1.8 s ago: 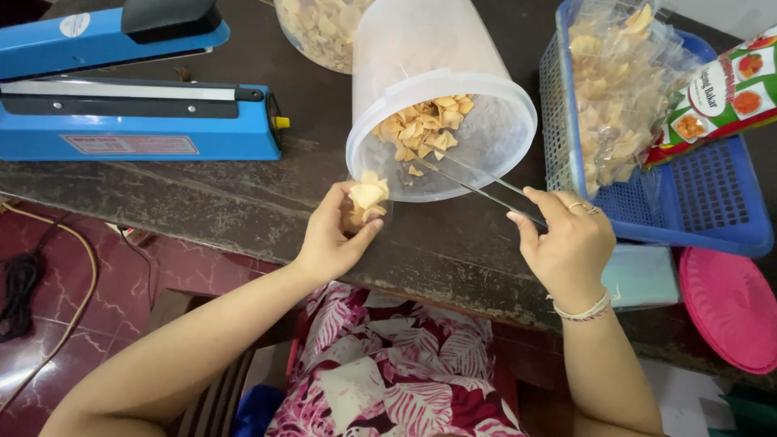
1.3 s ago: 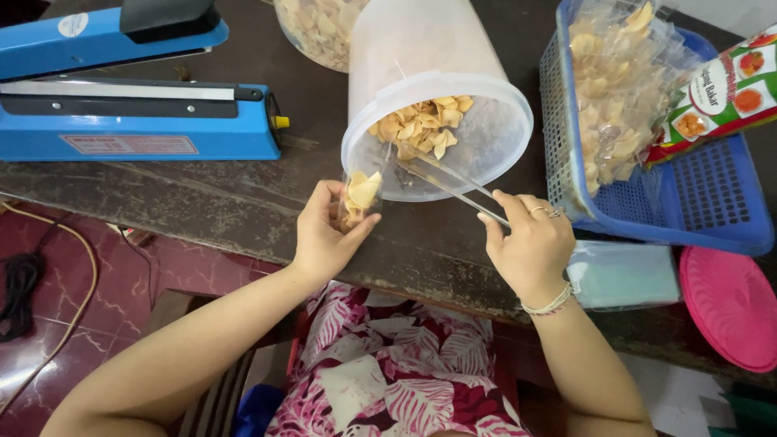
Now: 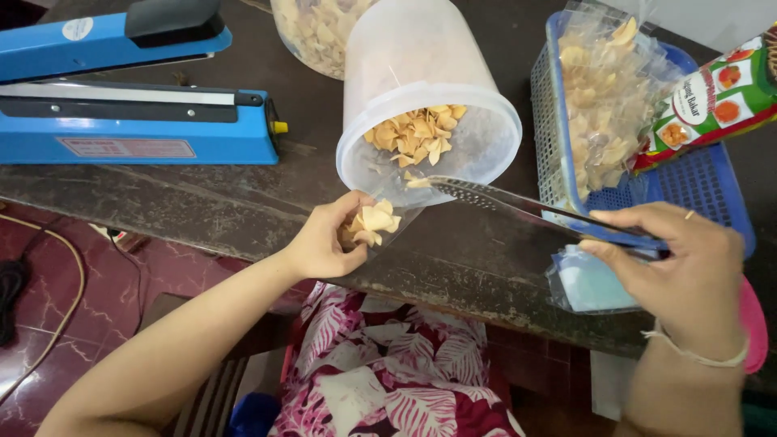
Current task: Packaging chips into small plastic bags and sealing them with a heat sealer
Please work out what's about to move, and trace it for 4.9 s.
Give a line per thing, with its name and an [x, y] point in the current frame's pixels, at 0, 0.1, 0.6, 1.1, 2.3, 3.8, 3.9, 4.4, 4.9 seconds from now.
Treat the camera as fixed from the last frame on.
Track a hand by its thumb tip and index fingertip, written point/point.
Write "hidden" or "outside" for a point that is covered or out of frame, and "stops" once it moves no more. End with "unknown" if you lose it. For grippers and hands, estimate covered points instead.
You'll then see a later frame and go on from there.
metal tongs: [540, 212] [542, 210] [543, 200] [462, 213] [444, 189] [439, 205] [439, 205] [443, 189] [444, 183]
small clear bag of chips: [376, 221] [376, 220] [380, 227] [356, 208] [366, 213] [316, 268] [317, 249] [314, 225] [336, 215]
left hand: [362, 241]/[376, 218] [362, 244]/[377, 218] [364, 251]/[380, 228] [353, 236]/[349, 209] [369, 234]/[367, 200] [290, 231]/[297, 229] [340, 278]/[321, 242] [353, 262]/[308, 215] [355, 237]/[326, 202]
right hand: [580, 245]/[599, 216] [585, 240]/[596, 205] [579, 226]/[586, 180] [469, 252]/[509, 222] [429, 232]/[475, 192] [322, 228]/[320, 238] [325, 223]/[324, 232] [423, 219]/[466, 182] [437, 223]/[477, 183]

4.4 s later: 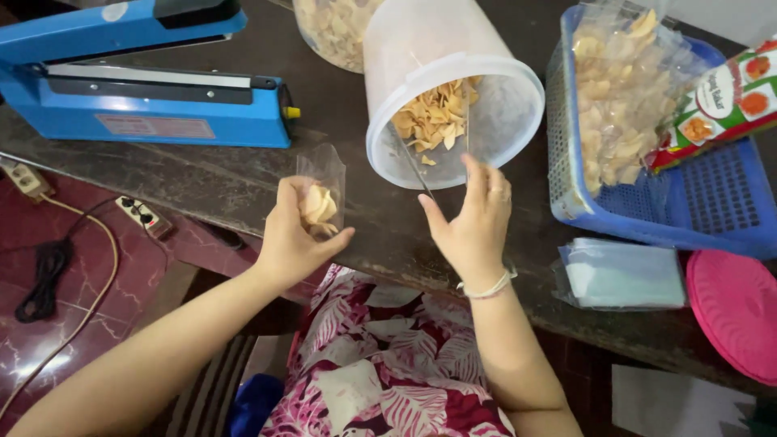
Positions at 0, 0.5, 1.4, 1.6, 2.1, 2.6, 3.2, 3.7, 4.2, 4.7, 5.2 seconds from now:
metal tongs: [442, 164] [447, 164] [457, 177] [463, 180] [485, 148] [477, 142] [488, 184] [491, 176] [468, 146] [480, 150] [494, 178]
small clear bag of chips: [319, 199] [341, 191] [345, 198] [346, 196] [346, 196] [345, 196] [348, 196] [345, 197] [349, 197] [352, 197] [356, 206]
left hand: [355, 236]/[315, 190] [359, 213]/[332, 177] [359, 220]/[340, 181] [360, 219]/[342, 182] [361, 217]/[342, 183] [359, 217]/[341, 181] [354, 219]/[346, 159] [350, 221]/[333, 175] [348, 222]/[333, 174] [346, 225]/[339, 176] [349, 230]/[348, 178]
right hand: [423, 195]/[465, 158] [439, 203]/[480, 165] [451, 223]/[497, 193] [463, 223]/[505, 194] [487, 180]/[506, 174] [486, 178]/[499, 174] [501, 220]/[509, 212] [502, 212]/[516, 202] [486, 163]/[493, 146] [511, 183]/[516, 163] [522, 219]/[524, 199]

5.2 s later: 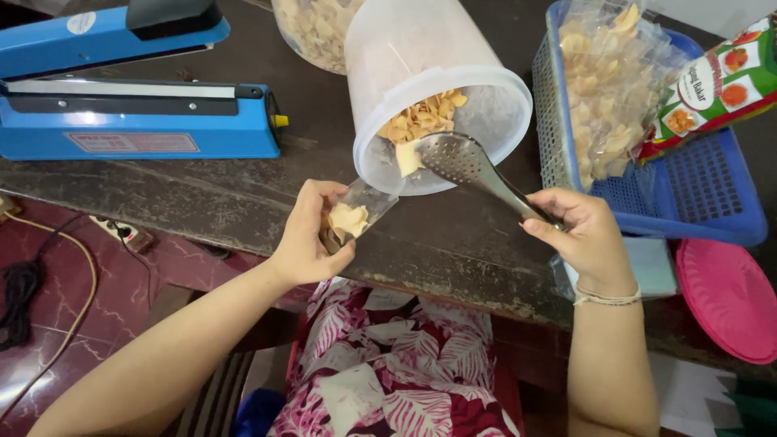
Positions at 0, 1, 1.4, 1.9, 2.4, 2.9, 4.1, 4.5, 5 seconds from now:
metal tongs: [492, 182] [470, 203] [511, 170] [441, 187] [433, 188] stops
small clear bag of chips: [352, 217] [350, 229] [330, 197] [334, 195] [335, 197] [331, 202] [337, 222] [342, 213] [344, 222]
left hand: [346, 241]/[342, 189] [337, 255]/[350, 209] [336, 227]/[316, 189] [347, 223]/[316, 180] [356, 226]/[318, 184] [347, 207]/[343, 206] [323, 187]/[324, 175] [325, 185]/[327, 190] [337, 191]/[331, 189]
right hand: [521, 222]/[522, 202] [516, 232]/[512, 205] [535, 223]/[549, 187] [436, 230]/[481, 197] [404, 222]/[435, 184] [347, 197]/[346, 193] [359, 198]/[357, 212] [369, 193]/[365, 204] [359, 200]/[357, 211]

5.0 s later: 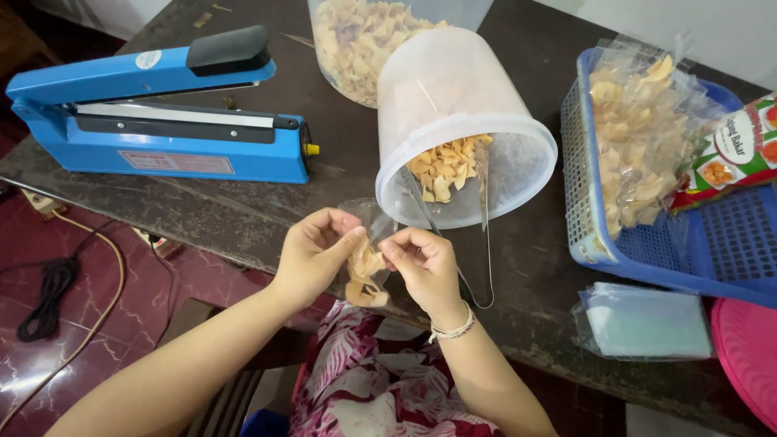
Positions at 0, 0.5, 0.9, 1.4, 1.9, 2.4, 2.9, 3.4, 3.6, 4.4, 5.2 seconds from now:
small clear bag of chips: [367, 261] [363, 264] [363, 278] [348, 302] [266, 282] [207, 251] [226, 256] [233, 236] [237, 220] [200, 171] [194, 171]
left hand: [362, 230]/[357, 227] [358, 230]/[355, 234] [364, 243]/[356, 248] [339, 254]/[334, 257] [278, 273]/[268, 249] [176, 206]/[177, 207] [215, 205]/[214, 209] [231, 205]/[235, 205] [248, 240]/[230, 214] [206, 177]/[191, 160] [200, 173]/[195, 161]
right hand: [383, 241]/[380, 251] [381, 248]/[379, 255] [374, 252]/[376, 255] [364, 260]/[365, 275] [280, 229]/[280, 243] [219, 192]/[220, 207] [242, 195]/[238, 212] [259, 173]/[249, 196] [260, 163]/[253, 180] [260, 94]/[199, 33] [270, 122]/[224, 73]

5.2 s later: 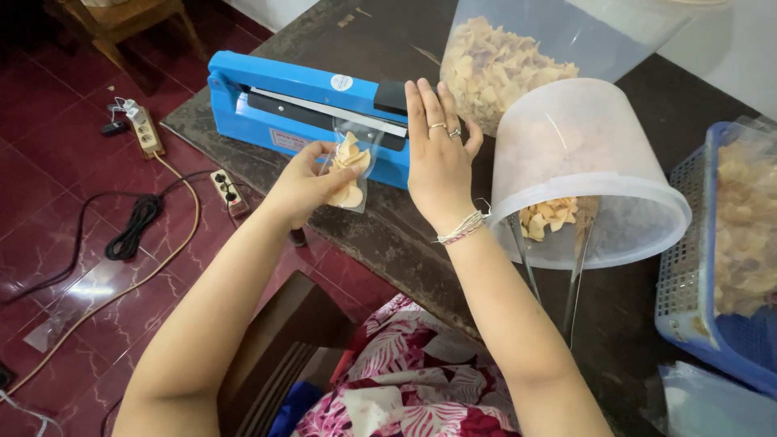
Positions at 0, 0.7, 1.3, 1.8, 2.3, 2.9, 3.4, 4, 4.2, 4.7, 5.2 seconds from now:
small clear bag of chips: [350, 164] [351, 166] [350, 167] [349, 167] [349, 167] [348, 166] [350, 163] [366, 175] [385, 192] [436, 285] [578, 341]
left hand: [359, 168]/[349, 154] [361, 165]/[348, 153] [361, 166]/[345, 153] [361, 165]/[343, 151] [359, 166]/[343, 152] [360, 168]/[342, 158] [360, 170]/[344, 158] [371, 195]/[359, 163] [389, 228]/[385, 189] [429, 323]/[438, 286] [577, 382]/[590, 351]
right hand: [428, 136]/[409, 88] [423, 170]/[410, 101] [419, 166]/[408, 104] [406, 176]/[409, 108] [406, 177]/[409, 108] [411, 164]/[407, 104] [434, 143]/[406, 82] [423, 167]/[440, 128] [424, 171]/[434, 149] [485, 282]/[484, 279] [619, 375]/[623, 345]

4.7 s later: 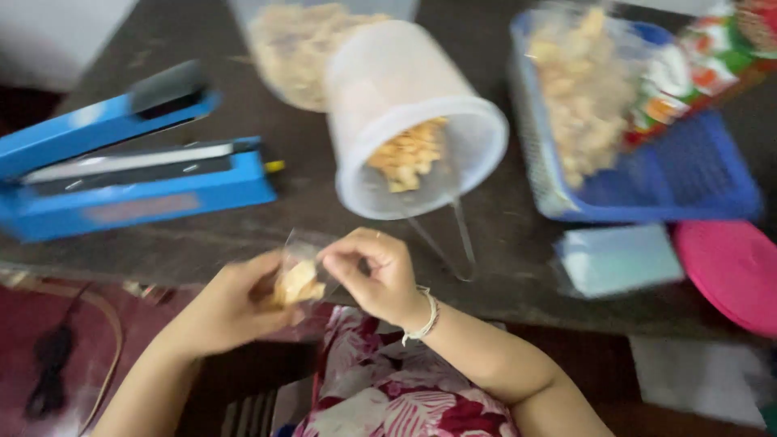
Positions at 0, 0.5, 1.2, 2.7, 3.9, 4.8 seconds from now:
small clear bag of chips: [300, 279] [444, 270] [692, 159] [607, 186] stops
small empty clear plastic bag: hidden hidden hidden hidden [591, 262] [446, 278]
left hand: [303, 319]/[300, 280] [456, 308]/[456, 275] [502, 271]/[499, 258] [588, 276]/[586, 279] [558, 257]/[561, 253] [442, 288]/[442, 253]
right hand: [319, 260]/[320, 256] [479, 286]/[476, 257] [736, 156]/[744, 147] [674, 252]/[697, 243] [626, 275]/[633, 261] [470, 272]/[470, 267]

